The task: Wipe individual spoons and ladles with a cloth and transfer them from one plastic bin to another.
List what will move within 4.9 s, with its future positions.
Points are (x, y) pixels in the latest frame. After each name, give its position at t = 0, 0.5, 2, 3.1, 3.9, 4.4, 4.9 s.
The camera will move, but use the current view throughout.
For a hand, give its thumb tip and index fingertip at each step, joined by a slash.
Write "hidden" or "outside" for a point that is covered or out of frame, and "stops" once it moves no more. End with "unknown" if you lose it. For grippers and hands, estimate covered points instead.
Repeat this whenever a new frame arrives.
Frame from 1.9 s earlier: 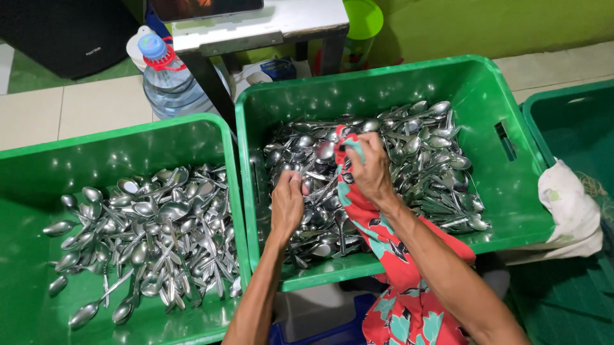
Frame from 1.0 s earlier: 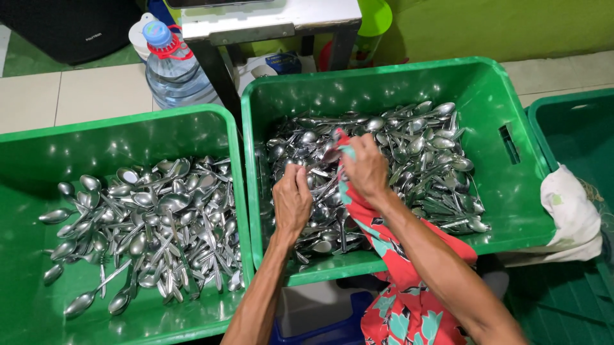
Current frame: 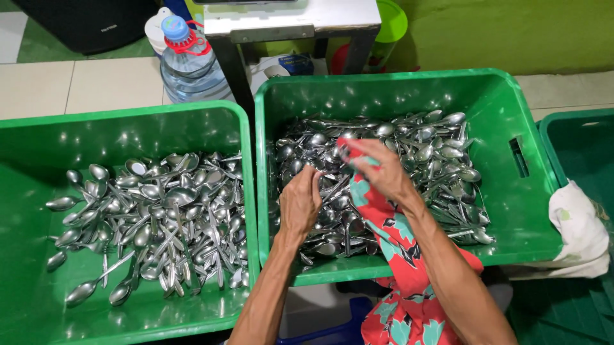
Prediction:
red floral cloth: (397, 244) (393, 247) (398, 248) (397, 257) (395, 251) (401, 260) (400, 264)
steel spoon: (336, 154) (335, 143) (334, 155) hidden (309, 162) (331, 171) (324, 167)
left hand: (314, 173)/(316, 181) (358, 203)/(342, 188) (329, 180)/(337, 191) (323, 180)/(317, 185) (317, 163)/(332, 168) (326, 177)/(335, 187) (320, 179)/(329, 179)
right hand: (354, 162)/(346, 144) (348, 165)/(347, 161) (364, 146)/(365, 140) (332, 184)/(328, 179) (331, 189)/(326, 189) (335, 171)/(337, 166) (346, 165)/(345, 162)

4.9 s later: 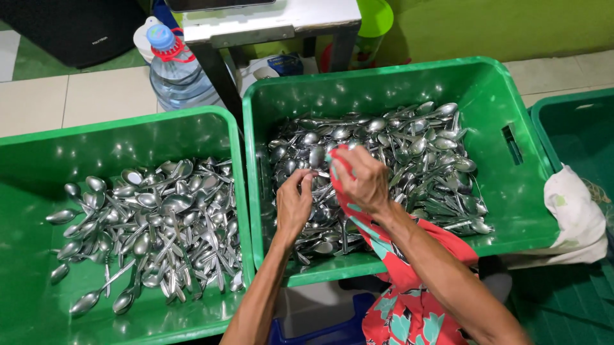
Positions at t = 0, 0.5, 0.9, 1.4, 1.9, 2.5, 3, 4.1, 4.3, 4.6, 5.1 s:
red floral cloth: (395, 257) (391, 255) (395, 254) (396, 250) (396, 254) (394, 242) (389, 241) (405, 223) (406, 219) (403, 224) (398, 247)
steel spoon: (314, 165) (320, 167) (317, 170) (323, 175) (291, 174) hidden hidden hidden hidden hidden hidden
left hand: (311, 177)/(320, 176) (316, 185)/(321, 159) (328, 182)/(311, 168) (328, 172)/(327, 165) (286, 165)/(283, 159) (353, 183)/(339, 173) (323, 161)/(315, 166) (330, 198)/(330, 191) (339, 197)/(342, 195) (347, 203)/(346, 202) (304, 174)/(307, 178)
right hand: (336, 161)/(335, 159) (322, 159)/(321, 153) (327, 171)/(330, 182) (324, 173)/(317, 178) (333, 210)/(338, 214) (350, 162)/(346, 139) (343, 162)/(339, 153) (430, 113)/(416, 123) (426, 113)/(417, 122) (418, 117)/(415, 124) (346, 150)/(346, 138)

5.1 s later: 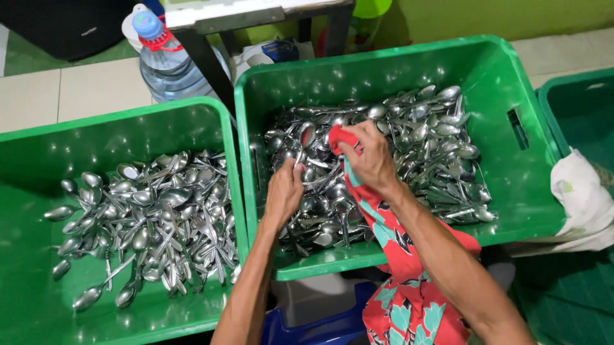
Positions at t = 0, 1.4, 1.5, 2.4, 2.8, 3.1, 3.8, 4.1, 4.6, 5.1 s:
red floral cloth: (397, 243) (394, 250) (394, 248) (393, 248) (388, 239) (384, 240) (388, 244) (390, 247) stops
steel spoon: (302, 148) (312, 166) (312, 165) (309, 162) (315, 162) (317, 148) (310, 169) (302, 179) (300, 175) (302, 168)
left hand: (300, 171)/(303, 175) (302, 175)/(312, 182) (304, 175)/(312, 184) (304, 174)/(308, 181) (306, 177)/(312, 170) (318, 180)/(315, 156) (308, 168)/(312, 163) (292, 156)/(297, 162) (285, 160)/(291, 163) (296, 159)/(297, 162)
right hand: (342, 145)/(342, 132) (331, 157)/(330, 147) (327, 154)/(324, 147) (328, 157)/(323, 145) (338, 136)/(339, 135) (312, 151)/(316, 149) (320, 184)/(325, 187) (312, 201)/(317, 200) (315, 171)/(323, 152) (310, 190)/(322, 194)

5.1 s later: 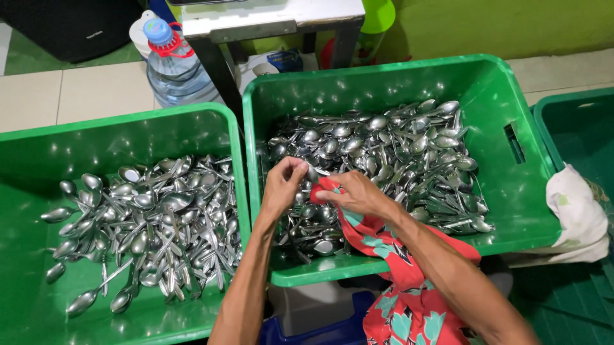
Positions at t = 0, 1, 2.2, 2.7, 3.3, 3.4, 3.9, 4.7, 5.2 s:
red floral cloth: (397, 257) (396, 254) (402, 250) (411, 248) (415, 239) (414, 240) (406, 240) (398, 249) (395, 249)
steel spoon: (313, 172) (309, 163) (278, 140) hidden hidden hidden hidden hidden hidden
left hand: (307, 163)/(309, 166) (310, 167)/(307, 166) (271, 161)/(281, 157) (347, 189)/(345, 186) (349, 188)/(346, 193) (340, 182)/(338, 187) (285, 162)/(290, 158) (316, 177)/(320, 182) (322, 179)/(325, 186)
right hand: (320, 194)/(331, 199) (320, 188)/(335, 202) (353, 140)/(360, 136) (393, 119)/(400, 117) (400, 113)/(404, 113) (400, 113)/(404, 114) (393, 118)/(399, 118) (338, 150)/(341, 145) (349, 147)/(351, 144)

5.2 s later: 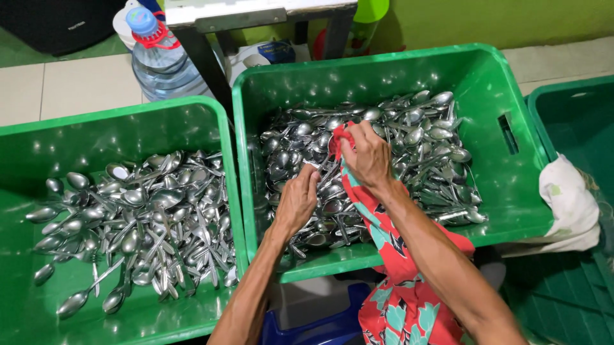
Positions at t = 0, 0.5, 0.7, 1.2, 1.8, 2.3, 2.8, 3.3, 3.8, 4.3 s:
red floral cloth: (390, 245) (393, 245) (394, 241) (393, 239) (393, 246) (393, 245) (387, 233) (389, 235) stops
steel spoon: (322, 162) (325, 155) (326, 145) (325, 145) (319, 167) (331, 174) (314, 134) (313, 136) (327, 144) (320, 133)
left hand: (315, 176)/(319, 183) (313, 173)/(318, 179) (304, 171)/(317, 179) (306, 174)/(319, 176) (314, 175)/(320, 180) (322, 182)/(323, 185) (302, 162)/(308, 167) (307, 164)/(313, 170) (319, 174)/(322, 181) (311, 165)/(316, 170)
right hand: (343, 143)/(344, 140) (347, 139)/(348, 139) (369, 125)/(371, 124) (370, 125)/(367, 119) (334, 152)/(330, 146) (357, 130)/(356, 126) (363, 135)/(356, 133) (340, 146)/(337, 147) (357, 142)/(346, 143) (344, 170)/(333, 173)

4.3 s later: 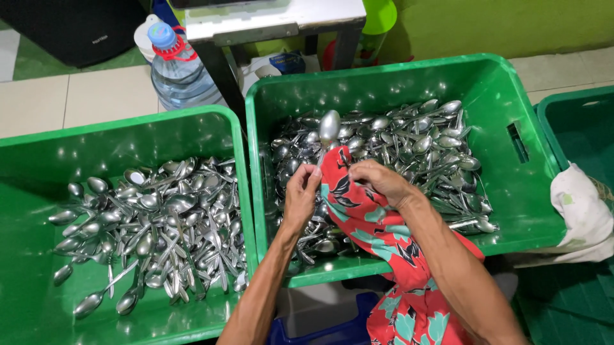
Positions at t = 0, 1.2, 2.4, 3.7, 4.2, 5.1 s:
red floral cloth: (397, 245) (395, 243) (395, 254) (400, 259) (397, 262) (395, 244)
steel spoon: (326, 140) (350, 131) (298, 174) (273, 147) (330, 156) (332, 161)
left hand: (317, 171)/(322, 176) (332, 180)/(325, 174) (279, 151)/(298, 151) (283, 156)/(302, 149) (324, 169)/(329, 192) (324, 179)/(336, 183)
right hand: (349, 176)/(339, 180) (345, 162)/(338, 162) (335, 194)/(335, 209) (339, 186)/(330, 194) (337, 159)/(326, 164) (380, 140)/(375, 134)

